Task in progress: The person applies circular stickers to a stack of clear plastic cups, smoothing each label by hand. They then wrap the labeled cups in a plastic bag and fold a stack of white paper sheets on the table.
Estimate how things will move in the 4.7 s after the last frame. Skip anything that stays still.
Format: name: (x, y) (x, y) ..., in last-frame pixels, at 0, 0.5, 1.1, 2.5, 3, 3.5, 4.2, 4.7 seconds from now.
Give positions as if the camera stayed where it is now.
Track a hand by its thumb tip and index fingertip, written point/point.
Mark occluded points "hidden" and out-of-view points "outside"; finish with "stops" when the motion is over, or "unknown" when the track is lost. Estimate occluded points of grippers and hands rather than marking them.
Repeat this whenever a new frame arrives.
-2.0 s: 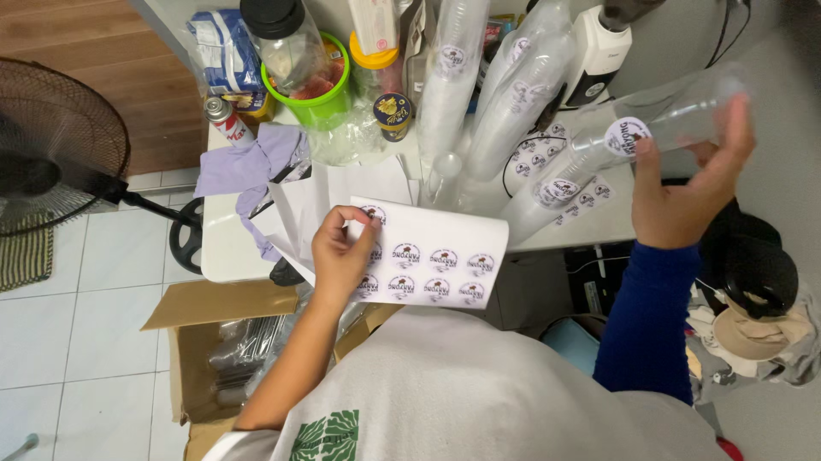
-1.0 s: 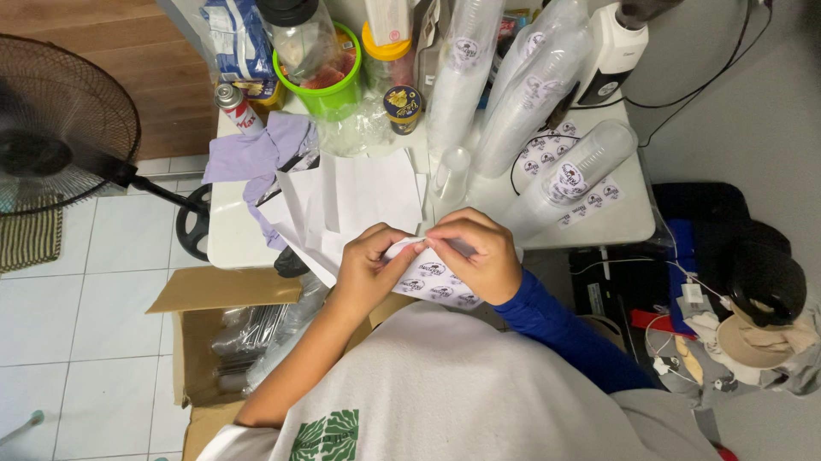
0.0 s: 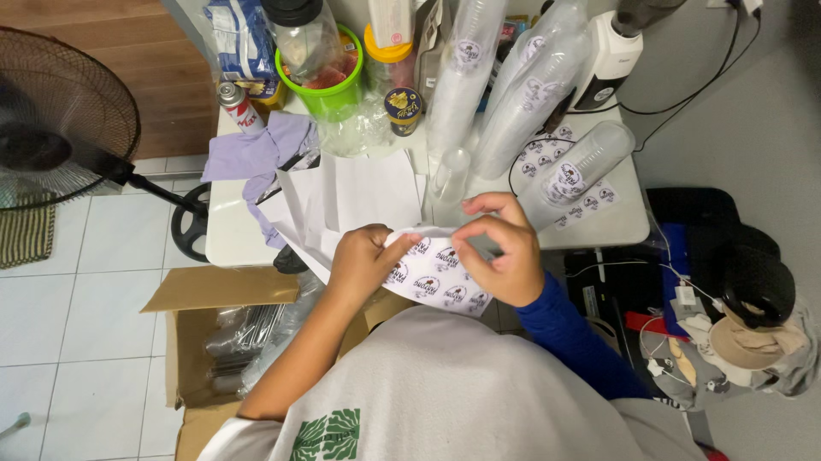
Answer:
white sheet of round stickers: (436, 271) (431, 270) (427, 278) (426, 268) (426, 281) (407, 247) (341, 236) (355, 205)
round logo sticker: hidden hidden hidden (497, 161) (454, 162) (450, 155) (371, 157) (467, 154)
round logo sticker: hidden hidden hidden hidden (411, 211) (409, 198) (360, 164) (440, 162)
left hand: (416, 239)/(396, 259) (411, 234)/(408, 260) (408, 242)/(398, 246) (364, 213)/(367, 222) (382, 227)/(382, 240) (403, 247)/(406, 231) (350, 203)/(354, 207) (336, 173)/(335, 172)
right hand: (461, 243)/(461, 236) (421, 263)/(443, 184) (426, 249)/(465, 169) (448, 266)/(496, 183) (422, 269)/(456, 178) (417, 242)/(447, 165) (365, 210)/(361, 168) (392, 213)/(419, 156)

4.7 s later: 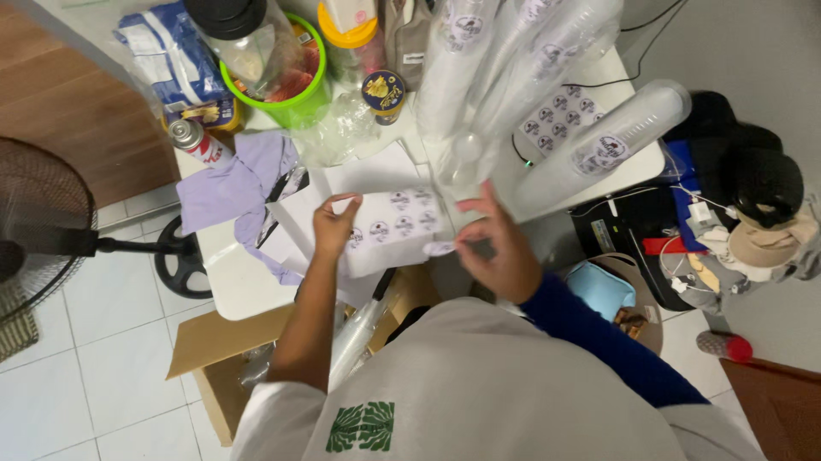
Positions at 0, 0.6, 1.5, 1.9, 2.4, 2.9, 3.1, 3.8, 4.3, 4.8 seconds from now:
white sheet of round stickers: (391, 230) (369, 207) stops
short stack of clear plastic cups: (462, 160) (453, 170) (446, 156) (453, 121) (543, 203) (548, 215) (553, 218) (569, 228) (578, 226) (570, 236)
clear plastic cup: hidden hidden hidden hidden (564, 191) (570, 200) (576, 204) (597, 216) (605, 214) (598, 222)
round logo sticker: (556, 174) (739, 138) (820, 74) outside outside (764, 13) (773, 16) outside (795, 46) (736, 74)
round logo sticker: (522, 188) (656, 161) (721, 109) (755, 100) (685, 70) (663, 89) (671, 90) (757, 51) (733, 72) (656, 112)
round logo sticker: (439, 248) (599, 236) (681, 207) (698, 208) (654, 205) (647, 225) (651, 225) (628, 230) (633, 231) (601, 242)
left hand: (360, 200)/(356, 197) (463, 205)/(433, 154) (471, 177)/(441, 160) (487, 164)/(456, 127) (562, 257)/(548, 189) (565, 263)/(555, 196) (571, 268)/(561, 197) (587, 287)/(581, 201) (601, 288)/(583, 197) (580, 298)/(581, 207)
right hand: (460, 245)/(488, 182) (626, 241)/(724, 156) (693, 205)/(820, 99) (711, 202)/outside (658, 186)/(797, 31) (645, 203)/(765, 51) (648, 202)/(775, 55) (639, 218)/(798, 46) (626, 218)/(777, 81) (660, 219)/(715, 94)

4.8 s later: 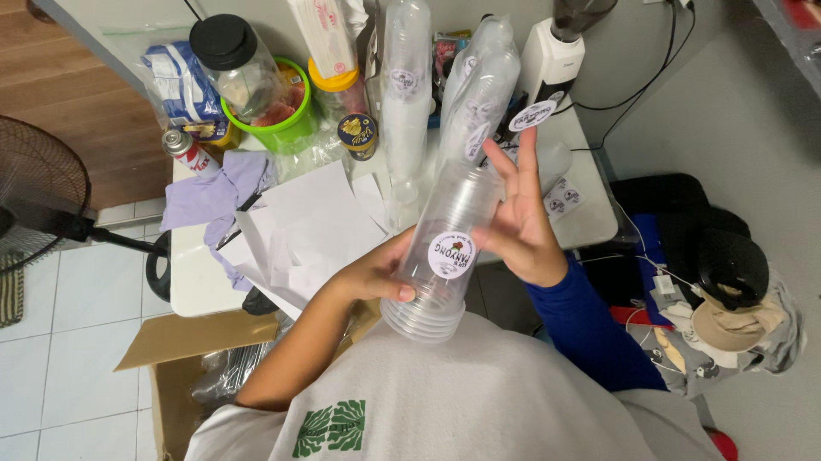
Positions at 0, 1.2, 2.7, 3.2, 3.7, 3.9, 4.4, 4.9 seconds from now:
short stack of clear plastic cups: (443, 251) (460, 263) (456, 214) (456, 215) (454, 215) (457, 220) (453, 231) (445, 227)
clear plastic cup: (449, 236) (529, 208) hidden hidden hidden hidden hidden hidden
clear plastic cup: hidden hidden (459, 203) (459, 204) (457, 204) (460, 209) (459, 220) (636, 137)
round logo sticker: (532, 115) (650, 123) (557, 91) (562, 95) (564, 119) (572, 111) (584, 118) (536, 165)
round logo sticker: (476, 141) (580, 125) (467, 215) (458, 219) (462, 219) (467, 230) (455, 241) (601, 160)
round logo sticker: (450, 254) (516, 226) hidden hidden hidden hidden hidden hidden
left hand: (412, 297)/(449, 225) (437, 287)/(454, 239) (424, 239)/(443, 225) (425, 242)/(443, 227) (434, 256)/(440, 225) (436, 262)/(438, 223) (421, 275)/(442, 237) (423, 256)/(431, 228)
right hand: (477, 232)/(531, 132) (564, 202)/(645, 139) (483, 200)/(554, 110) (475, 205)/(554, 119) (453, 220)/(548, 136) (455, 221)/(555, 131) (481, 226)/(569, 139) (665, 143)/outside

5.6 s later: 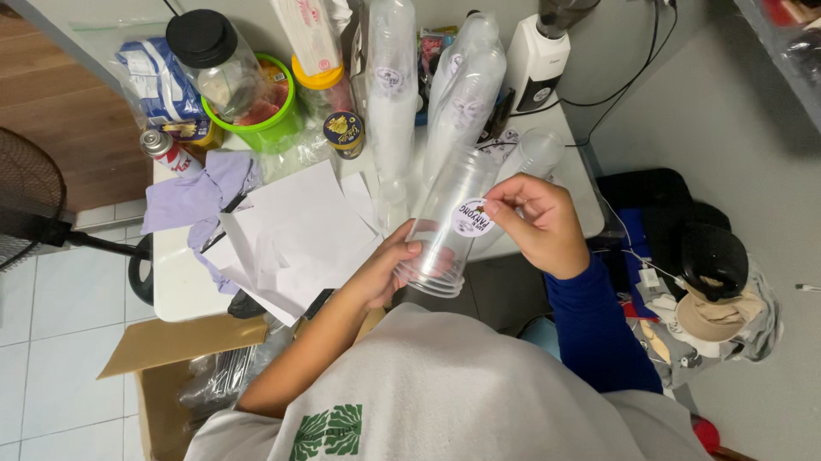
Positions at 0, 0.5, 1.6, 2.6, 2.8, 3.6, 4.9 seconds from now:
short stack of clear plastic cups: (450, 223) (449, 225) (447, 228) (443, 229) (444, 231) (368, 208) hidden
clear plastic cup: (454, 215) (453, 217) (452, 219) (449, 220) (451, 222) (513, 165) (513, 165)
round logo sticker: (472, 218) (461, 224) (459, 233) (458, 237) (461, 236) hidden (480, 179)
left hand: (417, 244)/(435, 225) (416, 246)/(435, 228) (421, 262)/(426, 225) (425, 268)/(423, 225) (426, 277)/(428, 224) (368, 244)/(355, 206) (256, 229)/(268, 231)
right hand: (489, 206)/(487, 201) (474, 213)/(472, 208) (466, 214)/(493, 155) (461, 226)/(492, 163) (459, 234)/(488, 169) (454, 220)/(477, 176) (384, 237)/(382, 213)

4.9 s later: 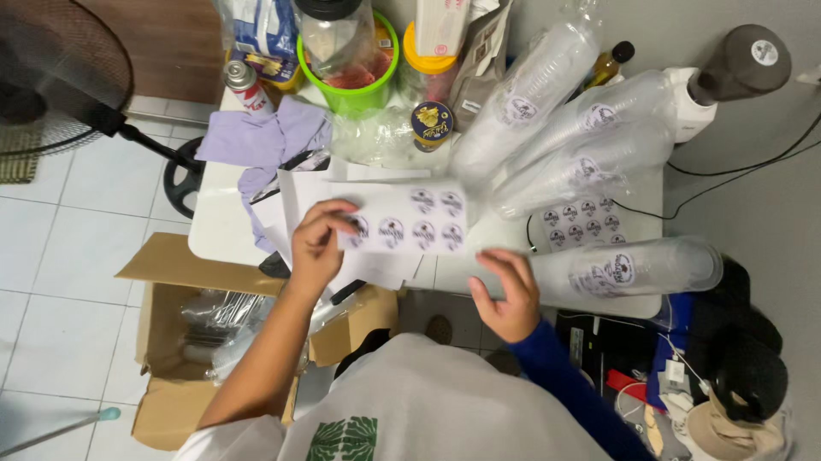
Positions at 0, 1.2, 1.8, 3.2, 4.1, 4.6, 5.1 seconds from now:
white sheet of round stickers: (400, 219) (404, 330) (414, 310) (350, 234) (376, 246) stops
short stack of clear plastic cups: hidden (464, 237) (464, 237) (447, 230) (484, 268) (493, 286) (493, 289)
clear plastic cup: hidden hidden hidden hidden (489, 250) (500, 268) (500, 270)
round logo sticker: hidden hidden (490, 244) (453, 178) (632, 149) (627, 162) (632, 166)
round logo sticker: hidden hidden hidden hidden (525, 282) (521, 308) (522, 312)
left hand: (341, 225)/(353, 232) (388, 306)/(386, 308) (374, 273)/(374, 276) (335, 246)/(297, 229) (466, 279)/(479, 246) (480, 299)/(493, 265) (480, 302)/(491, 265)
right hand: (472, 278)/(480, 254) (453, 316)/(452, 306) (494, 309)/(495, 266) (452, 237)/(444, 186) (547, 270)/(634, 169) (534, 300)/(612, 183) (531, 294)/(623, 191)

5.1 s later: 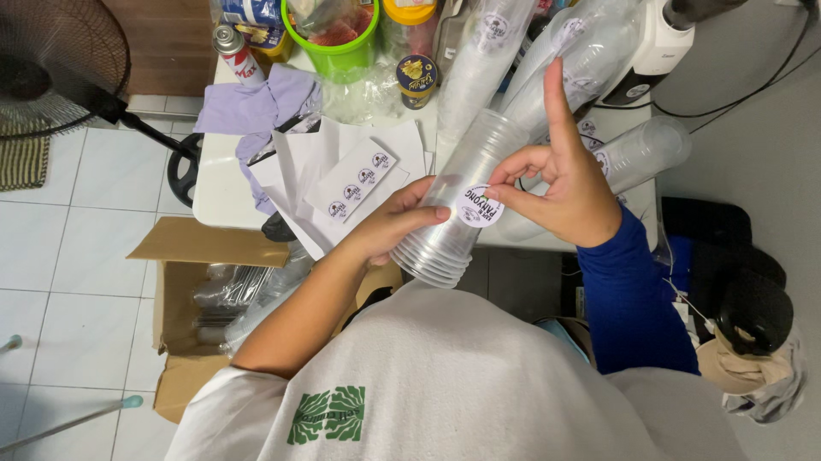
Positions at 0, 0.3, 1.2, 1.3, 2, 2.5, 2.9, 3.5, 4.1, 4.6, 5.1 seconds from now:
short stack of clear plastic cups: (459, 200) (459, 199) (461, 202) (463, 204) (463, 211) (470, 219) (505, 212) (495, 188) (498, 191) (498, 193) (502, 198)
clear plastic cup: (467, 184) (467, 184) (468, 187) (469, 189) (471, 196) (483, 206) (531, 190) (782, 99) (658, 156) stops
round logo sticker: (567, 37) (581, 50) (591, 77) (588, 88) (602, 95) (611, 108) (665, 112) (591, 161) (532, 200) (509, 197) (505, 204)
round logo sticker: (480, 206) (479, 202) (473, 208) (475, 212) (474, 216) (479, 221) (522, 200) (702, 111) hidden hidden hidden
left hand: (447, 213)/(460, 185) (447, 212)/(463, 186) (442, 223)/(463, 183) (445, 227)/(462, 185) (450, 248)/(463, 186) (444, 241)/(468, 195) (462, 246)/(475, 208) (449, 228)/(462, 195) (454, 225)/(461, 203) (454, 225)/(461, 203) (456, 240)/(466, 203)
right hand: (489, 191)/(561, 64) (489, 191)/(577, 74) (489, 196)/(582, 101) (477, 207)/(577, 109) (460, 229)/(584, 122) (496, 216)/(603, 126) (525, 217)/(653, 129) (738, 136)/outside (552, 192)/(553, 180) (525, 194)/(528, 182) (530, 192)/(590, 133)

